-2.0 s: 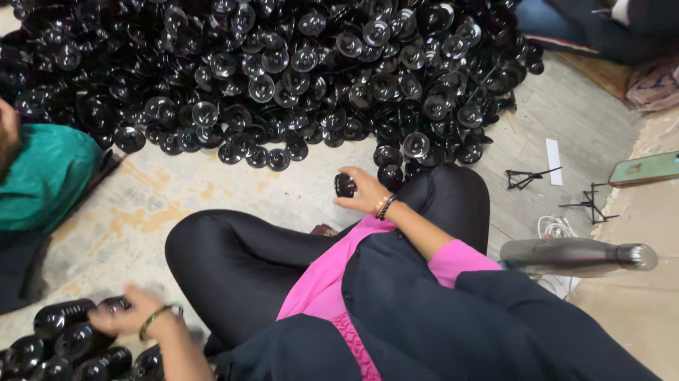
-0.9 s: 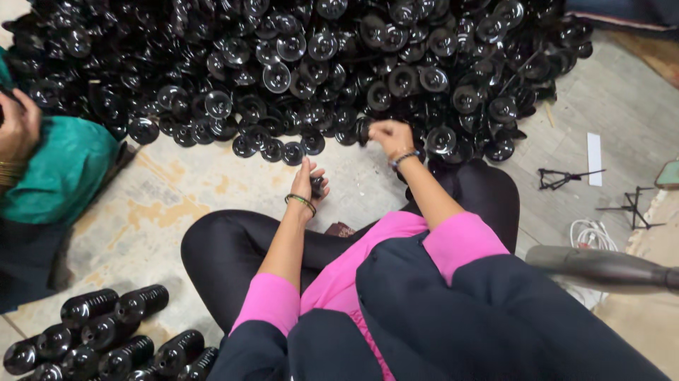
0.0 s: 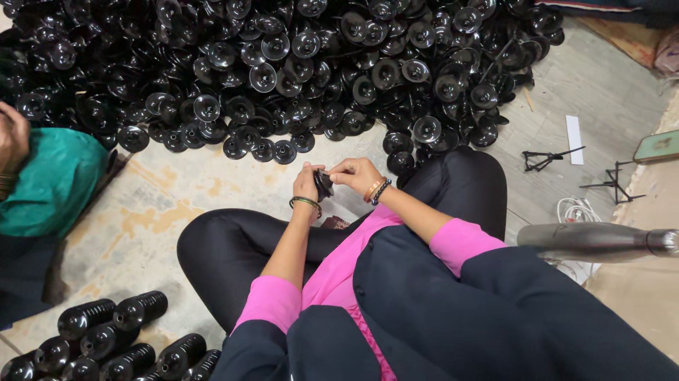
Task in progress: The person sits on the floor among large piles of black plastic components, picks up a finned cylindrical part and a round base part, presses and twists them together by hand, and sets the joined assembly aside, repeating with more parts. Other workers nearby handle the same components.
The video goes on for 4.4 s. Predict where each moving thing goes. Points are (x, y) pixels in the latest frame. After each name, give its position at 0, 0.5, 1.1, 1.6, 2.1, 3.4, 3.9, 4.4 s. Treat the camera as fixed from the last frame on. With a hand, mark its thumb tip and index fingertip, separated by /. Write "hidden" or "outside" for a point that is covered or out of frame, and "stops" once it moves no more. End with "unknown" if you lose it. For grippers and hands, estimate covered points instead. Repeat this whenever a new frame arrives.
ribbed stack of black plastic discs: (323, 183) (321, 187) (307, 176) (307, 179) (313, 177) (307, 171) stops
left hand: (302, 159)/(323, 165) (314, 166)/(318, 162) (296, 151)/(301, 160) (295, 152)/(301, 160) (305, 152)/(306, 152) (294, 153)/(299, 158) (309, 159)/(305, 155) (322, 164)/(312, 152)
right hand: (333, 179)/(330, 175) (332, 180)/(328, 176) (340, 162)/(329, 135) (343, 181)/(343, 180) (322, 162)/(323, 160) (321, 172)/(317, 165) (333, 164)/(329, 160) (332, 159)/(330, 160)

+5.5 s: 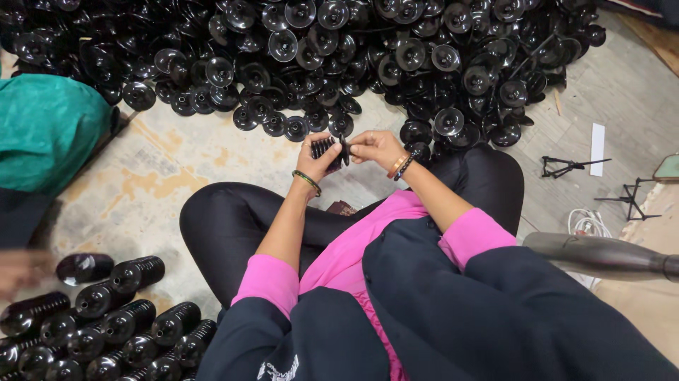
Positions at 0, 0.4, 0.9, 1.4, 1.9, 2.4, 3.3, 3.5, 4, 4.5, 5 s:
ribbed stack of black plastic discs: (326, 150) (326, 150) (323, 148) (311, 151) (322, 151) (311, 144) (316, 143) (315, 141) (318, 141) (281, 138) (322, 146)
round black plastic disc: hidden hidden hidden hidden (348, 116) (342, 116) (338, 138) (338, 137) (334, 138) hidden hidden
left hand: (338, 145)/(327, 137) (332, 141)/(325, 136) (334, 141)/(323, 133) (312, 134)/(301, 136) (328, 140)/(318, 136) (314, 133)/(301, 131) (323, 135)/(310, 127) (323, 134)/(310, 127) (325, 137)/(311, 128) (275, 123)/(266, 130) (323, 136)/(314, 133)
right hand: (354, 148)/(350, 144) (351, 139)/(347, 139) (346, 145)/(341, 141) (340, 135)/(336, 131) (347, 140)/(342, 134) (338, 109)/(345, 100) (348, 135)/(343, 133) (348, 136)/(344, 131) (343, 136)/(340, 131) (312, 128)/(309, 123) (348, 133)/(345, 127)

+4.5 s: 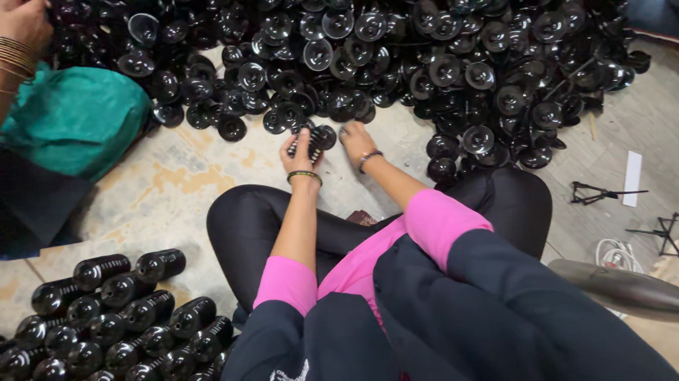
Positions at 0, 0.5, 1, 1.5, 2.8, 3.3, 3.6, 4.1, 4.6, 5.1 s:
ribbed stack of black plastic discs: (308, 145) (347, 157) (360, 153) (298, 138) (195, 243) stops
left hand: (303, 130)/(293, 136) (349, 146)/(339, 142) (347, 140)/(344, 129) (315, 159)/(299, 133) unknown
right hand: (338, 138)/(335, 132) (374, 145)/(371, 139) (381, 140)/(378, 137) (382, 145)/(384, 128) (436, 143)/(454, 119) (438, 145)/(453, 124) (441, 146)/(452, 129) (447, 184)/(469, 162) (432, 173)/(444, 156) (441, 212)/(450, 206)

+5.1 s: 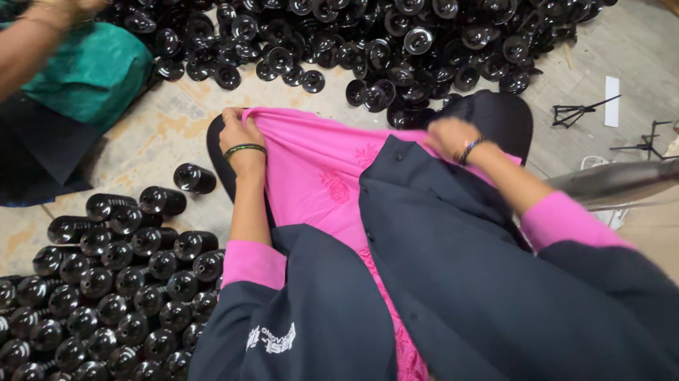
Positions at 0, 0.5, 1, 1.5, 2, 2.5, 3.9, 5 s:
left hand: (250, 116)/(242, 115) (340, 162)/(330, 146) (378, 186)/(385, 174) (365, 194)/(373, 179) (349, 192)/(357, 180) (378, 132)/(377, 131) (358, 77)/(354, 79) (357, 74)/(367, 77)
right hand: (424, 133)/(433, 129) (374, 155)/(362, 153) (345, 111)/(347, 102) (349, 136)/(353, 128) (343, 137)/(350, 127) (374, 155)/(375, 149) (409, 43)/(418, 52) (374, 87)/(367, 83)

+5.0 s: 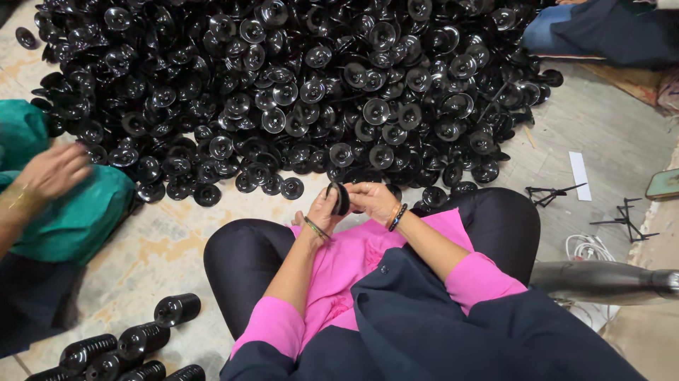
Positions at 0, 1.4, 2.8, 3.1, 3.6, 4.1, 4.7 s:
short stack of black plastic discs: (337, 199) (331, 207) (330, 214) (328, 214) (334, 214) stops
left hand: (333, 189)/(344, 187) (326, 181)/(329, 184) (281, 173)/(299, 177) (309, 172)/(319, 189) (331, 180)/(332, 201) (332, 185)/(334, 202) (333, 190)/(337, 206)
right hand: (351, 196)/(344, 191) (342, 198)/(341, 189) (347, 190)/(346, 186) (330, 213)/(325, 209) (334, 212)/(332, 211) (329, 212)/(325, 206) (337, 213)/(335, 211)

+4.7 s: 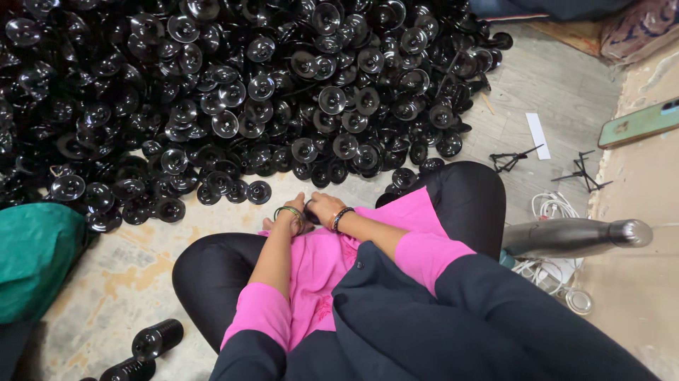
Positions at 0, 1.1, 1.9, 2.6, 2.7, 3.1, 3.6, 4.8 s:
short stack of black plastic discs: (310, 213) (320, 203) (302, 199) (319, 206) (319, 206) (318, 205) stops
left hand: (302, 187)/(310, 202) (297, 173)/(285, 174) (275, 175)/(298, 174) (283, 169)/(292, 161) (268, 167)/(281, 170) (300, 177)/(311, 189) (289, 175)/(295, 183) (257, 172)/(263, 175)
right hand: (310, 210)/(308, 208) (328, 158)/(326, 157) (309, 195)/(315, 189) (311, 188)/(307, 184) (317, 182)/(313, 176) (319, 205)/(312, 200) (316, 195)/(310, 180) (299, 164)/(301, 156)

